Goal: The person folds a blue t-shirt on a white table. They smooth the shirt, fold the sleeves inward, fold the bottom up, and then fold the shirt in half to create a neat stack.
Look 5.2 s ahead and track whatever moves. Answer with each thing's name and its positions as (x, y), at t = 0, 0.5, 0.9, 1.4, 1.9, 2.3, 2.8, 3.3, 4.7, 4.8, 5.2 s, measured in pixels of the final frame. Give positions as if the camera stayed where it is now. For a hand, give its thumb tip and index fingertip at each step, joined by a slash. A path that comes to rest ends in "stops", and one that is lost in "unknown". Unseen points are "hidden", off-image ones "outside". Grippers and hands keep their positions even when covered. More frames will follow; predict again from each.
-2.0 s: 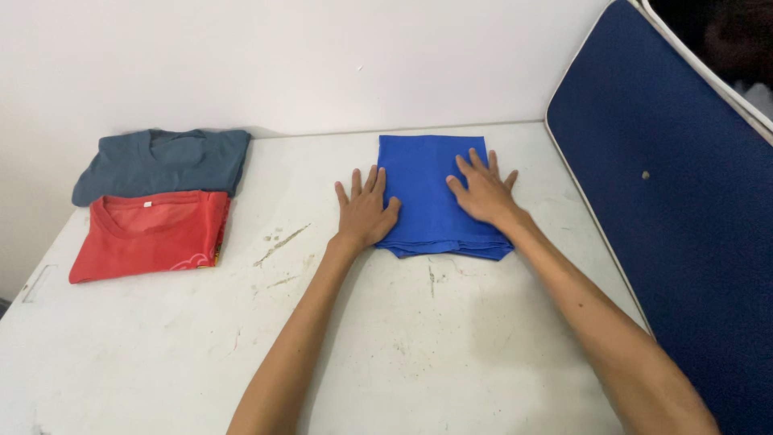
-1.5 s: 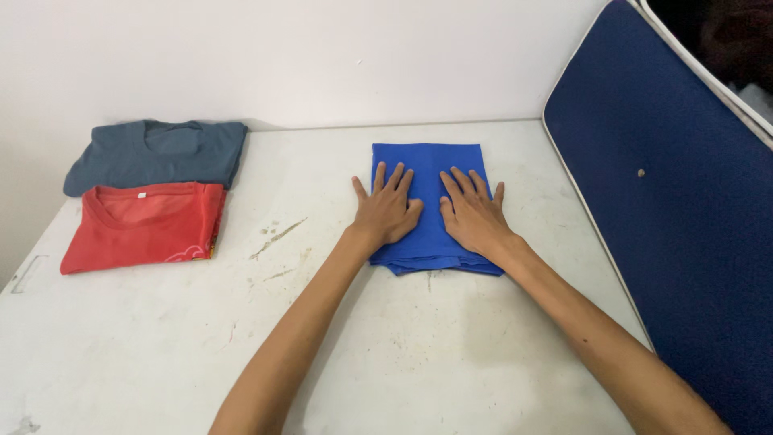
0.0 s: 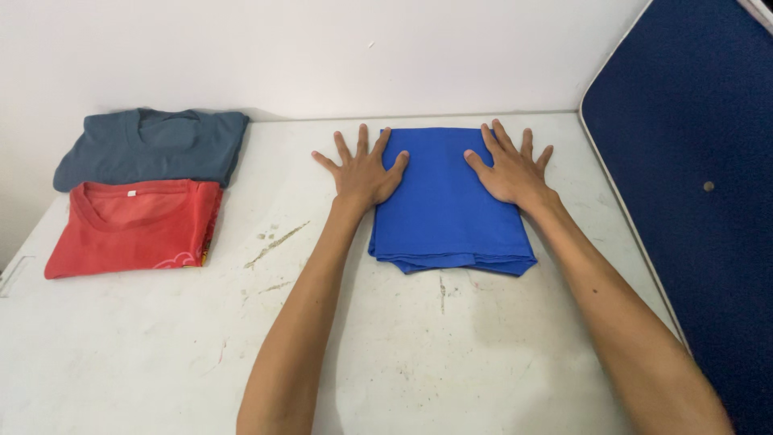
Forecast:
bright blue t-shirt: (447, 197) (447, 197) (447, 197) (450, 217) (452, 219) (451, 221) (449, 217) (446, 209) (444, 206) (445, 209) (444, 243)
left hand: (406, 157)/(384, 133) (450, 202)/(437, 167) (407, 211)/(391, 173) (408, 283)/(408, 259) (390, 290)/(389, 265) (411, 301)/(432, 270) (399, 282)/(407, 262) (388, 230)/(397, 213) (372, 214)/(360, 234) (369, 213)/(358, 234) (363, 231)/(363, 243)
right hand: (466, 158)/(485, 129) (471, 181)/(481, 154) (504, 218)/(519, 186) (504, 289)/(496, 269) (515, 282)/(508, 270) (504, 301)/(505, 278) (471, 304)/(476, 260) (484, 310)/(471, 247) (534, 232)/(518, 235) (536, 230)/(521, 234) (537, 226)/(515, 232)

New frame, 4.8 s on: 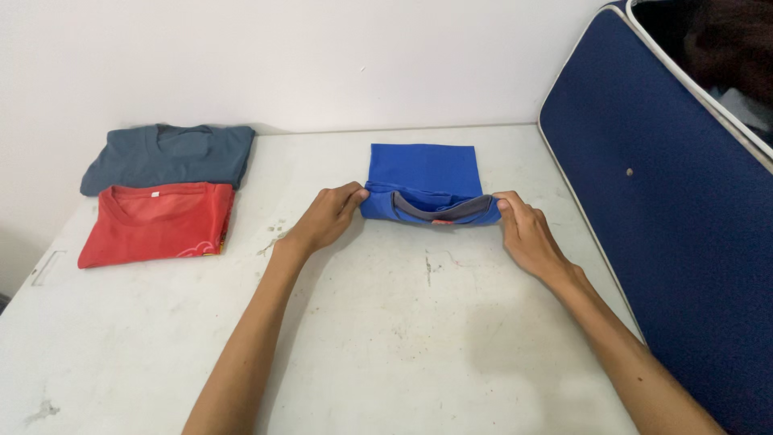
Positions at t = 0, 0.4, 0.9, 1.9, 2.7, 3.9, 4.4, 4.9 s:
bright blue t-shirt: (428, 186) (428, 213) (427, 195) (423, 196) (418, 213) (421, 223) (421, 219) (415, 221)
left hand: (367, 191)/(357, 212) (362, 205)/(362, 219) (349, 162)/(379, 179) (371, 184)/(376, 171) (368, 198)/(355, 172) (374, 199)/(371, 181) (373, 191)/(368, 177) (377, 177)/(377, 168)
right hand: (501, 201)/(491, 207) (500, 197)/(486, 205) (506, 160)/(482, 161) (475, 218)/(471, 159) (463, 210)/(464, 170) (468, 196)/(466, 179) (472, 194)/(469, 179) (471, 184)/(466, 169)

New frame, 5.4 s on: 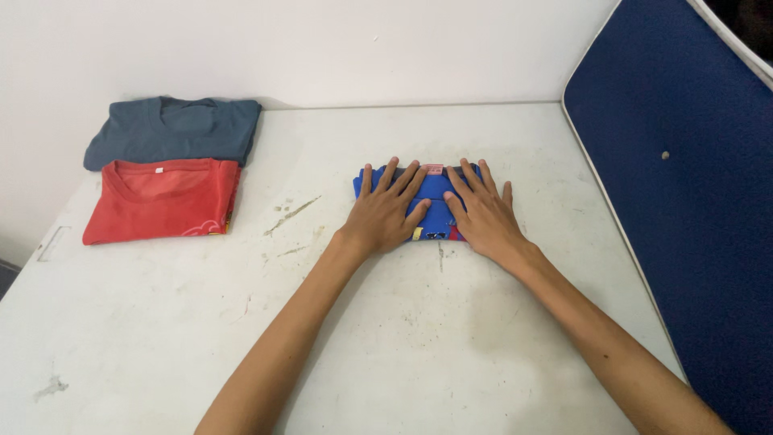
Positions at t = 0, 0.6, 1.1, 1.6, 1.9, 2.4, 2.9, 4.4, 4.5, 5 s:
bright blue t-shirt: (429, 204) (429, 204) (429, 204) (429, 204) (429, 204) (429, 204) (429, 204) (449, 196) (454, 193) (457, 191)
left hand: (425, 206)/(421, 168) (434, 208)/(427, 172) (433, 210)/(414, 167) (435, 209)/(415, 167) (438, 213)/(411, 165) (394, 191)/(378, 157) (441, 214)/(423, 173) (383, 190)/(359, 165) (388, 188)/(366, 166) (414, 202)/(392, 163)
right hand: (448, 198)/(450, 170) (446, 200)/(443, 172) (442, 202)/(450, 166) (443, 203)/(444, 171) (443, 203)/(448, 168) (449, 200)/(449, 172) (456, 199)/(460, 169) (474, 196)/(502, 160) (478, 192)/(511, 155) (476, 191)/(493, 163)

